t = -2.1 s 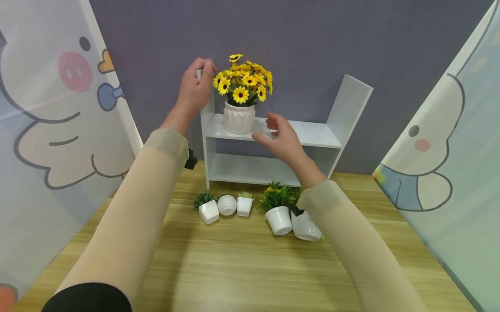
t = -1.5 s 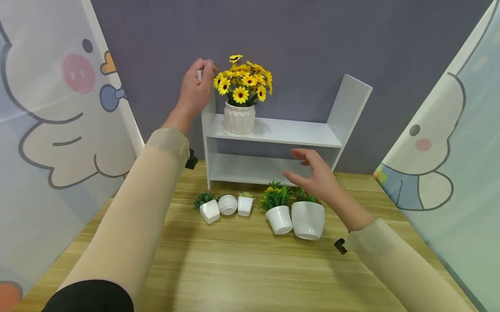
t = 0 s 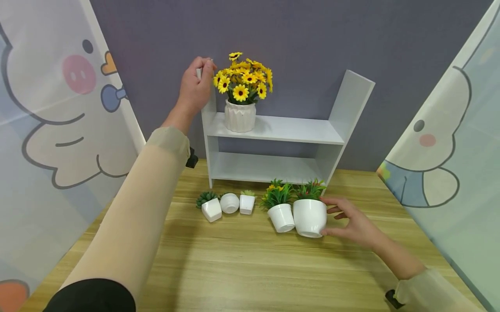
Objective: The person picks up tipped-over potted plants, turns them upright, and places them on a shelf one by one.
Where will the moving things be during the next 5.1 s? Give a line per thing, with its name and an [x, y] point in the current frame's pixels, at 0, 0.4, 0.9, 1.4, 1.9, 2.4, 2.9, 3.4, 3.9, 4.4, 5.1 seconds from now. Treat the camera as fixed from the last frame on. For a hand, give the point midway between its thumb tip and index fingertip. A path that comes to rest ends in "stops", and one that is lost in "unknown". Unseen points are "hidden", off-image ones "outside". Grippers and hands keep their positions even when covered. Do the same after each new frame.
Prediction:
red flowers in round white pot: [309, 211] [309, 210] [311, 210] [310, 211] [316, 210] [319, 210] [320, 209] [315, 206] [314, 204] [312, 204] [313, 200]
right hand: [324, 221] [325, 217] [326, 219] [320, 218] [325, 219] [329, 220] [327, 220] [323, 217] [320, 216] [318, 212] [320, 206]

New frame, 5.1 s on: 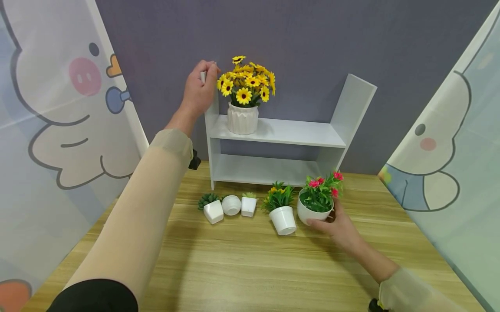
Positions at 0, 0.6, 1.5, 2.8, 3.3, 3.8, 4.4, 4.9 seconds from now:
red flowers in round white pot: [316, 201] [316, 178] [307, 140] [291, 114] [288, 111] stops
right hand: [321, 208] [318, 186] [310, 150] [294, 124] [291, 119] [291, 119] [289, 120] [300, 119]

